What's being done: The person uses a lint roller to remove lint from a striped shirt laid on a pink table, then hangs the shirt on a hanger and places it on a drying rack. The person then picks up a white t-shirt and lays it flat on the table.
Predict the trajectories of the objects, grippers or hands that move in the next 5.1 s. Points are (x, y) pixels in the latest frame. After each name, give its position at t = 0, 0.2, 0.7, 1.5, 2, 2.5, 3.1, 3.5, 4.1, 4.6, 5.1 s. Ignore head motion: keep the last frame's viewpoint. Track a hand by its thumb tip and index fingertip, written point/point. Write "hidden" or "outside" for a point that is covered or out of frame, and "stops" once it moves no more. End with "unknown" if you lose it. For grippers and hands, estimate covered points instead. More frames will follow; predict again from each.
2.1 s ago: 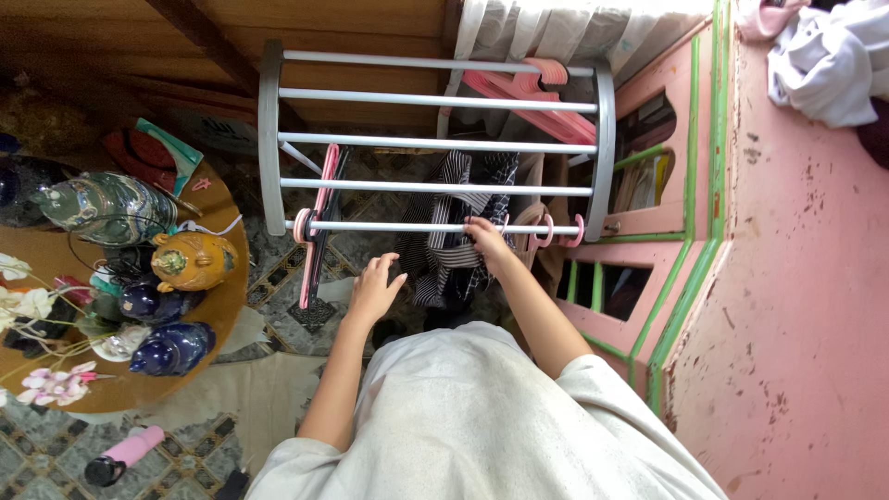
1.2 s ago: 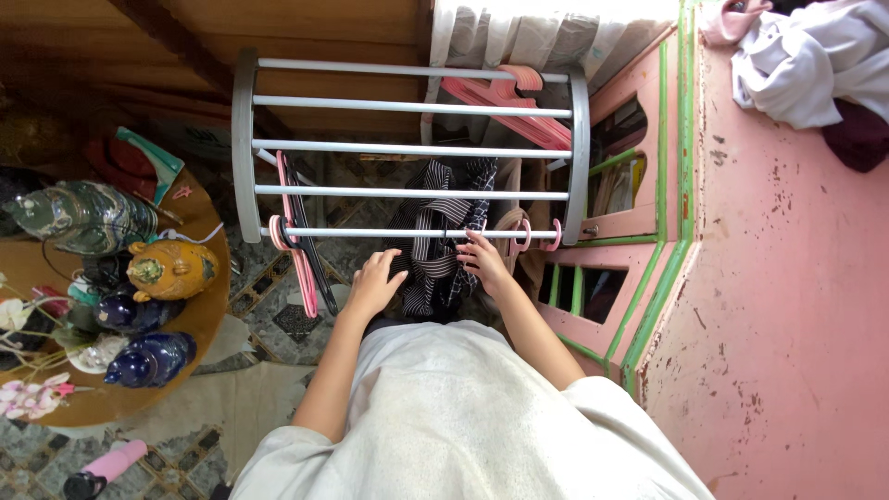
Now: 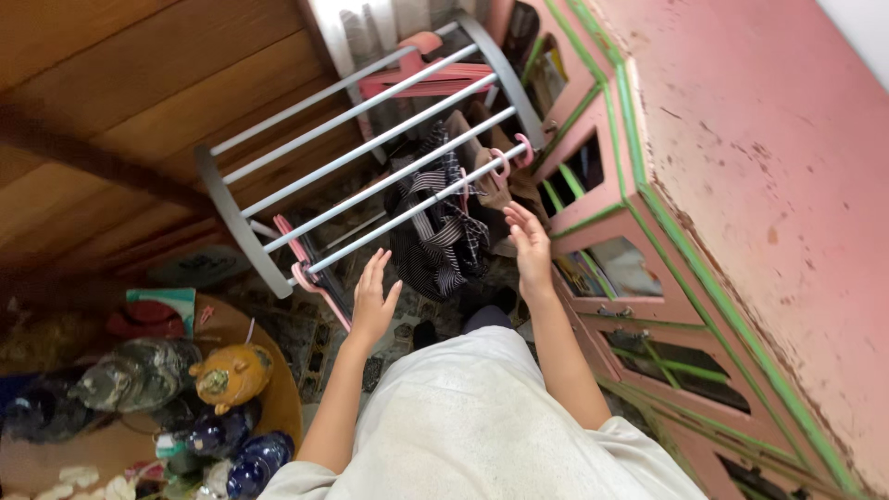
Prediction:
white t-shirt: outside outside outside outside outside outside (719, 33) (744, 109) (787, 148) (759, 157) (812, 189)
left hand: (401, 283)/(387, 252) (416, 278)/(407, 249) (535, 260)/(537, 235) (664, 205)/(671, 169) (675, 103)/(672, 65) outside (729, 122)/(726, 118) (722, 93)/(724, 52) (687, 57)/(679, 69) (687, 91)/(680, 102) (719, 150)/(712, 167)
right hand: (514, 227)/(511, 204) (562, 234)/(561, 211) (716, 264)/(721, 246) (774, 278)/(778, 266) (761, 215)/(796, 207) (758, 210)/(793, 200) (738, 198)/(786, 177) (751, 232)/(762, 204) outside (816, 230)/(867, 226) (756, 144)/(765, 142)

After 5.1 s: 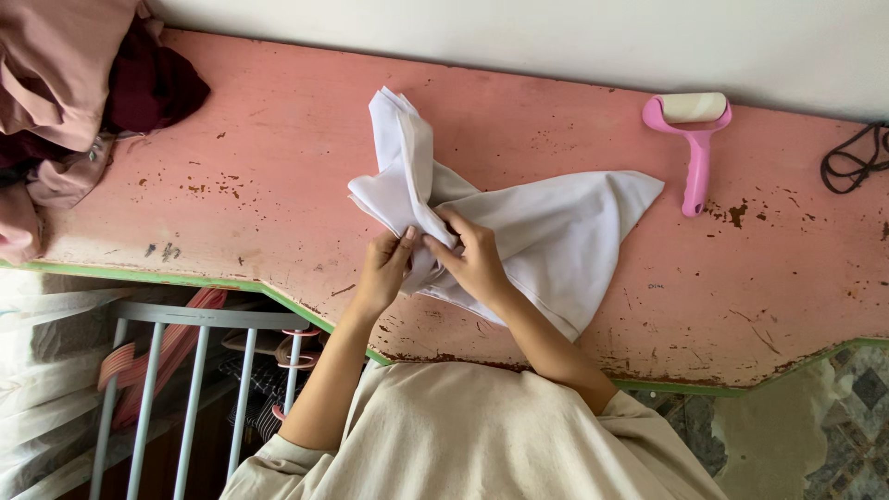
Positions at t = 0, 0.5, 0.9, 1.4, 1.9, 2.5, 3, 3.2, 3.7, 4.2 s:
white t-shirt: (507, 229) (449, 204) (406, 211) (409, 209) (402, 199) (414, 177) (428, 170) (429, 174) stops
left hand: (410, 232)/(423, 240) (263, 185)/(284, 195) (184, 197)/(92, 219) (319, 182)/(283, 145) (271, 170)/(254, 148) (327, 164)/(301, 124) (230, 109)/(232, 106) (249, 148)/(235, 135) (286, 155)/(271, 146) (264, 106)/(272, 125)
right hand: (424, 239)/(432, 212) (556, 180)/(552, 172) (629, 219)/(648, 201) (714, 238)/(718, 224) (694, 259)/(693, 266) (657, 181)/(682, 155) (663, 165)/(673, 158) (661, 169)/(680, 143) stops

